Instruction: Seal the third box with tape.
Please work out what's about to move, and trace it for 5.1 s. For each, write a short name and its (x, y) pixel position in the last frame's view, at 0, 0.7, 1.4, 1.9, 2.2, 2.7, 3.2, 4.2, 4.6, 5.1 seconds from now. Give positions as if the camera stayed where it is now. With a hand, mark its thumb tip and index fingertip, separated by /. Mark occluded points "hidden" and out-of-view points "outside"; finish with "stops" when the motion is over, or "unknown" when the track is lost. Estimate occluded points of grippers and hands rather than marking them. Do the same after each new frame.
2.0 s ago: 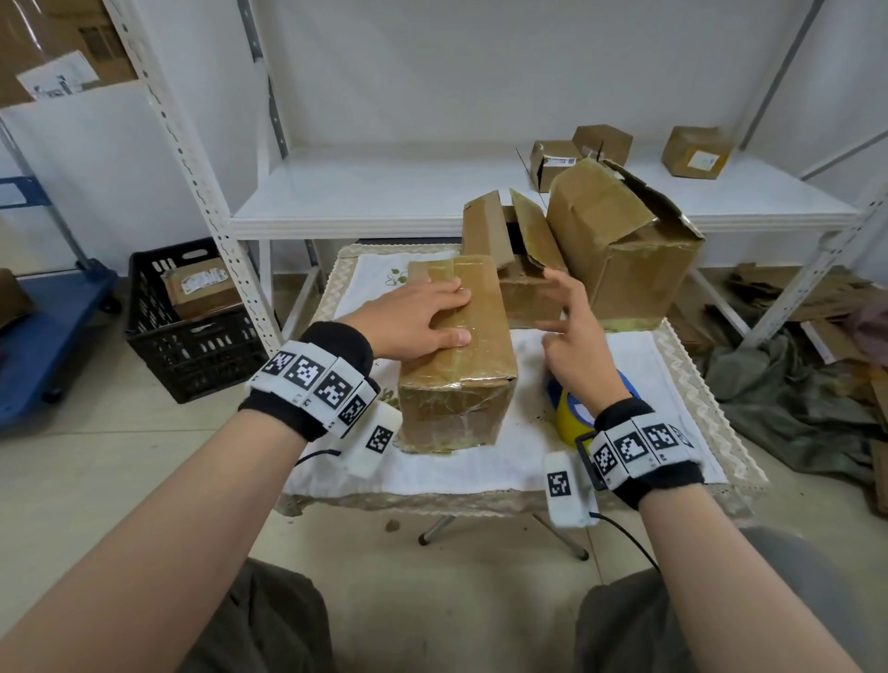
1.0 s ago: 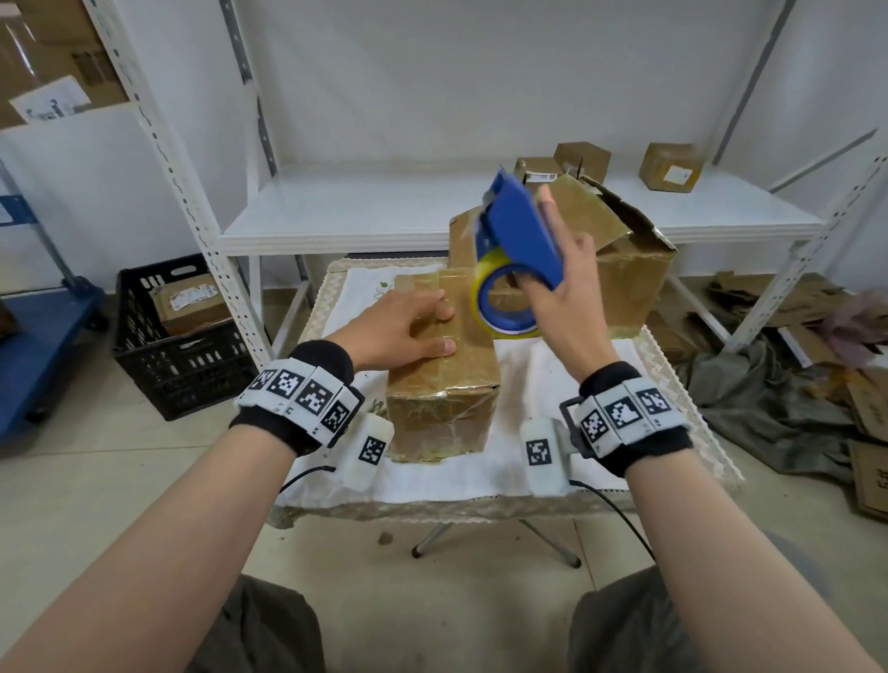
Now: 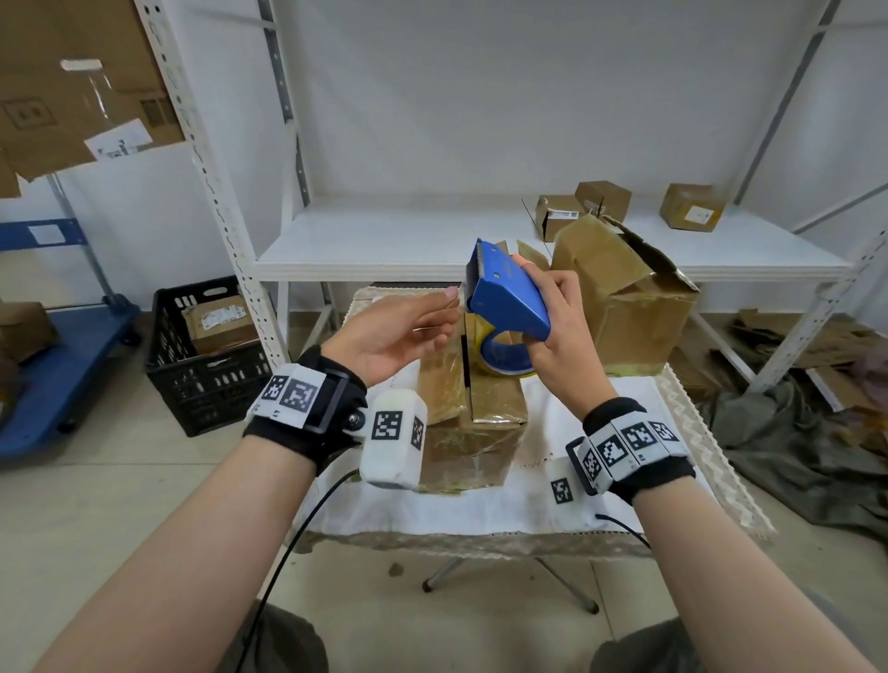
blue tape dispenser with yellow roll: (504, 305) (510, 306) (537, 299) (593, 321) (593, 324) (604, 347) (606, 347) (591, 409) (616, 390) (616, 390)
strip of clear tape: hidden (455, 281) (469, 292) (443, 272) (443, 271) (375, 224) hidden hidden hidden hidden
left hand: (455, 293)/(458, 303) (444, 284)/(443, 283) (456, 288)/(457, 287) (385, 241)/(385, 243) (378, 239)/(379, 242) (358, 198)/(364, 207) (556, 151)/(547, 152) (602, 203)/(572, 164) (584, 182)/(553, 142) (551, 135)/(523, 93)
right hand: (529, 336)/(520, 261) (538, 339)/(528, 262) (560, 322)/(553, 249) (602, 340)/(614, 275) (612, 347)/(614, 283) (631, 375)/(631, 308) (591, 364)/(634, 315) (584, 377)/(596, 359) (563, 332)/(556, 316) (518, 342)/(525, 308)

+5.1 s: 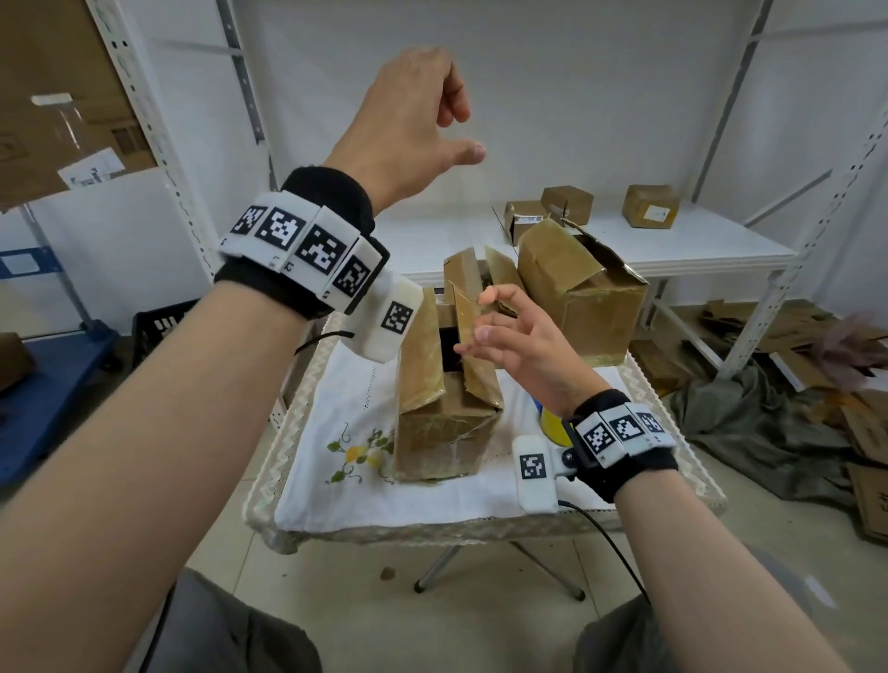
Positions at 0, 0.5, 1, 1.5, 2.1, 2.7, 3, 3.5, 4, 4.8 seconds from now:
strip of clear tape: hidden (439, 286) (439, 299) (444, 325) (440, 339) (429, 328) (432, 321) (429, 330) (423, 331) (419, 332)
left hand: (486, 151)/(458, 115) (458, 180)/(438, 153) (438, 215)/(425, 199) (442, 265)/(432, 260) (439, 291)/(428, 296) (426, 277)/(419, 287) (419, 274)/(418, 285) stops
right hand: (476, 338)/(480, 306) (444, 362)/(443, 313) (439, 376)/(435, 311) (454, 357)/(454, 311) (451, 351)/(475, 306) (446, 343)/(462, 303) (447, 347)/(461, 302) (443, 369)/(449, 293) (435, 391)/(421, 297) (424, 436)/(385, 331)

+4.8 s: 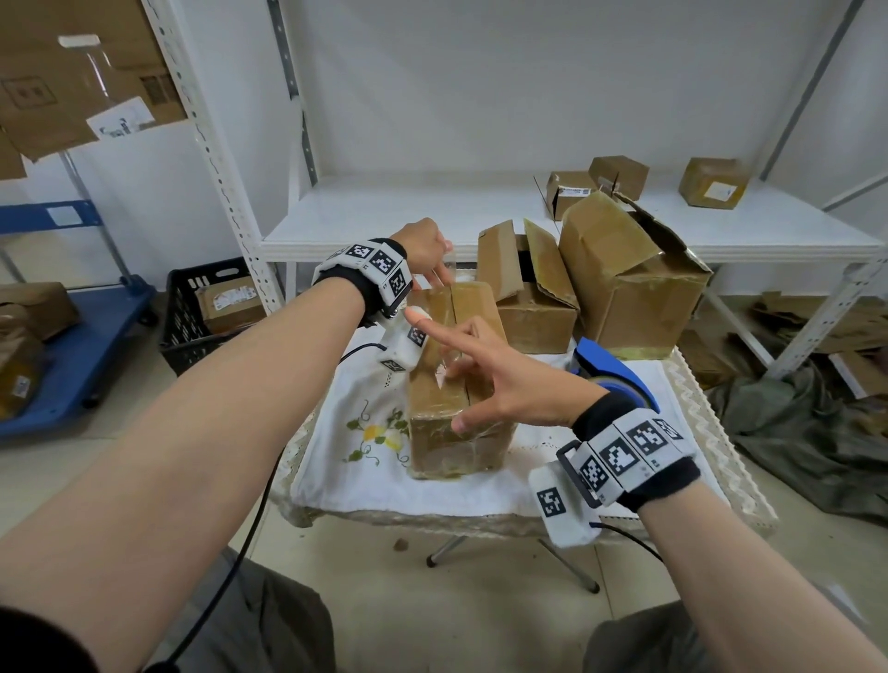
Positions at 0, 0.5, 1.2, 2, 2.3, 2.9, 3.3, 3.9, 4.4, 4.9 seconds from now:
strip of clear tape: (448, 312) (453, 309) (459, 309) (449, 307) (455, 311) (456, 321) (454, 320) (456, 328) stops
left hand: (451, 241)/(445, 258) (455, 242)/(450, 258) (461, 249)/(455, 256) (456, 260)/(452, 265) (462, 255)/(458, 264) (462, 271)/(457, 274) (460, 268)/(456, 275) (457, 286)/(455, 284) (454, 283)/(456, 290) (440, 292)/(457, 294)
right hand: (447, 427)/(412, 310) (444, 413)/(428, 291) (440, 415)/(427, 291) (426, 410)/(422, 281) (429, 418)/(437, 282) stops

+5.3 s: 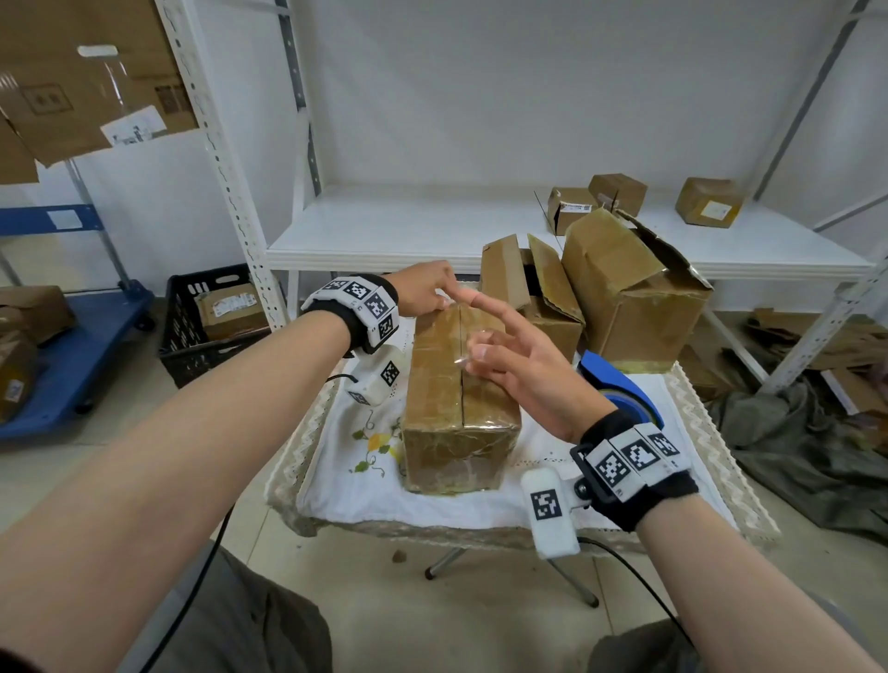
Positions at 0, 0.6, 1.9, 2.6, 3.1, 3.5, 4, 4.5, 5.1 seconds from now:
long brown cardboard box: (459, 400) (465, 404) (462, 419) (466, 418) (467, 418) (468, 420) (465, 404) stops
strip of clear tape: (458, 330) (460, 339) (463, 361) (465, 361) (465, 361) (466, 364) (456, 340) (463, 333) (456, 330)
left hand: (445, 300)/(452, 300) (461, 301)/(463, 298) (466, 440)/(481, 341) (466, 435)/(460, 335) (466, 438)/(464, 336) (467, 440)/(467, 332) (431, 343)/(438, 284) (455, 325)/(457, 299) (442, 290)/(446, 286)
right hand: (470, 355)/(461, 297) (472, 348)/(469, 306) (467, 382)/(485, 329) (474, 396)/(479, 339) (476, 403)/(469, 350) (477, 401)/(468, 347) (489, 318)/(503, 269) (490, 256)/(512, 213) (472, 310)/(499, 265)

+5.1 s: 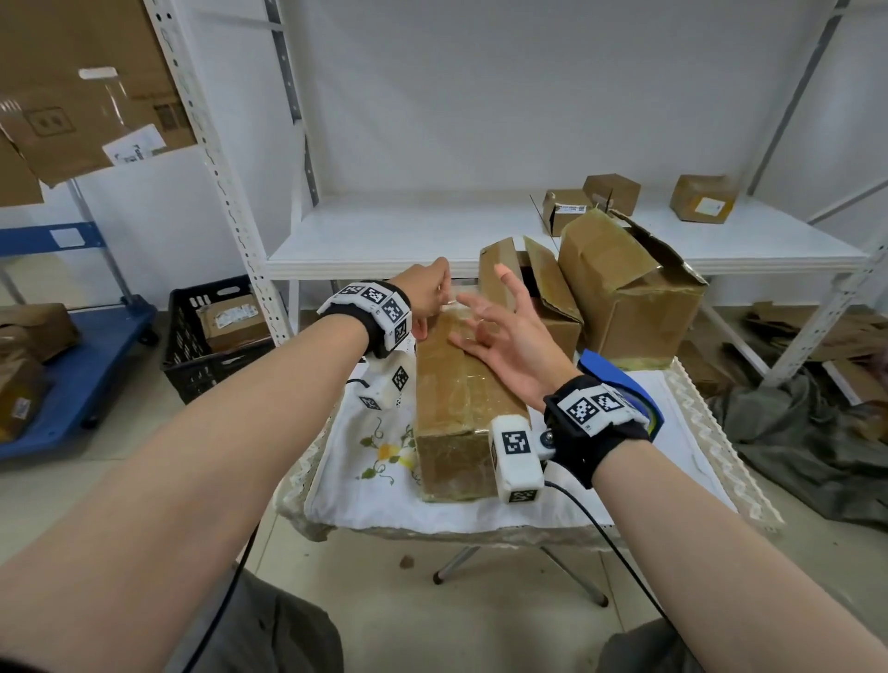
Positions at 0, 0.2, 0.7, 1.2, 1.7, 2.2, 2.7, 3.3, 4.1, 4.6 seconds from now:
long brown cardboard box: (463, 404) (467, 404) (469, 406) (472, 409) (476, 405) (477, 405) (481, 412) (485, 417) (478, 417) (477, 420)
strip of clear tape: (455, 333) (458, 332) (462, 322) (463, 325) (465, 302) (466, 300) (472, 300) (478, 347) (451, 372) (451, 367)
left hand: (440, 295)/(444, 291) (445, 283)/(445, 286) (443, 290)/(439, 281) (472, 248)/(444, 266) (455, 275)/(449, 276) (445, 261)/(449, 258) (464, 249)/(454, 230) (459, 253)/(445, 263) (437, 333)/(420, 356) (423, 355)/(430, 340)
right hand: (470, 313)/(495, 268) (473, 317)/(498, 269) (472, 321)/(500, 272) (477, 323)/(500, 275) (478, 317)/(493, 263) (481, 324)/(492, 274) (487, 352)/(496, 293) (488, 384)/(488, 327) (481, 390)/(476, 344) (475, 401)/(467, 350)

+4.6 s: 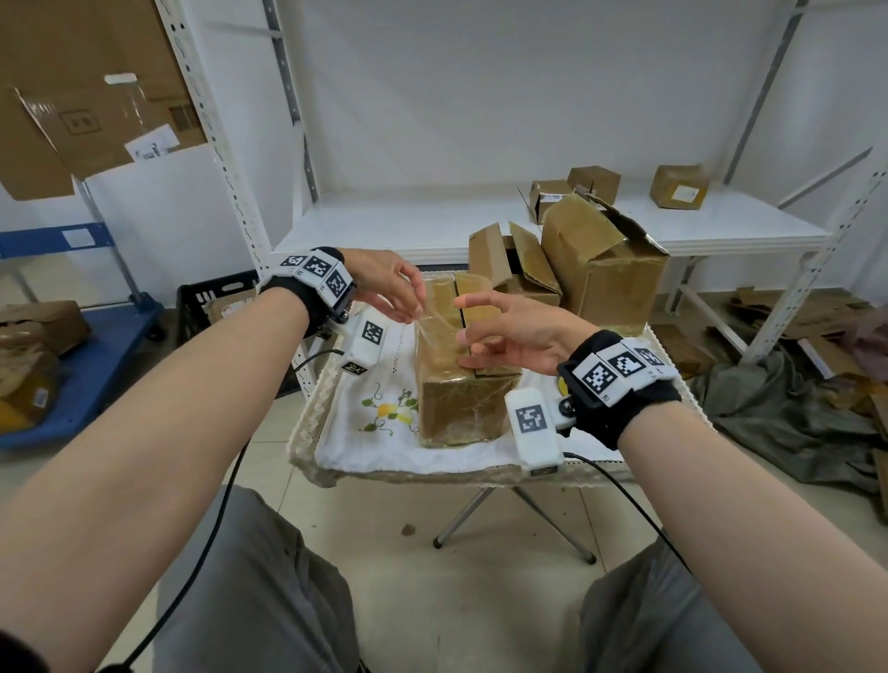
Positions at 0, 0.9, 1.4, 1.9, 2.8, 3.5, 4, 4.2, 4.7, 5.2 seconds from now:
strip of clear tape: (441, 322) (437, 287) (448, 266) (465, 305) (463, 305) (449, 299) (458, 310) (458, 311) stops
left hand: (417, 314)/(423, 302) (404, 237)/(399, 220) (410, 217)/(407, 202) (452, 258)/(452, 225) (456, 258)/(452, 223) (437, 251)/(431, 216) (441, 262)/(434, 229) (441, 263)/(433, 231) (433, 267)/(428, 236) (438, 268)/(434, 240)
right hand: (461, 344)/(454, 306) (462, 339)/(460, 311) (469, 330)/(466, 313) (480, 342)/(471, 305) (478, 346)/(468, 295) (471, 343)/(466, 289) (486, 368)/(477, 307) (480, 375)/(471, 306) (471, 373)/(467, 307) (481, 360)/(472, 307)

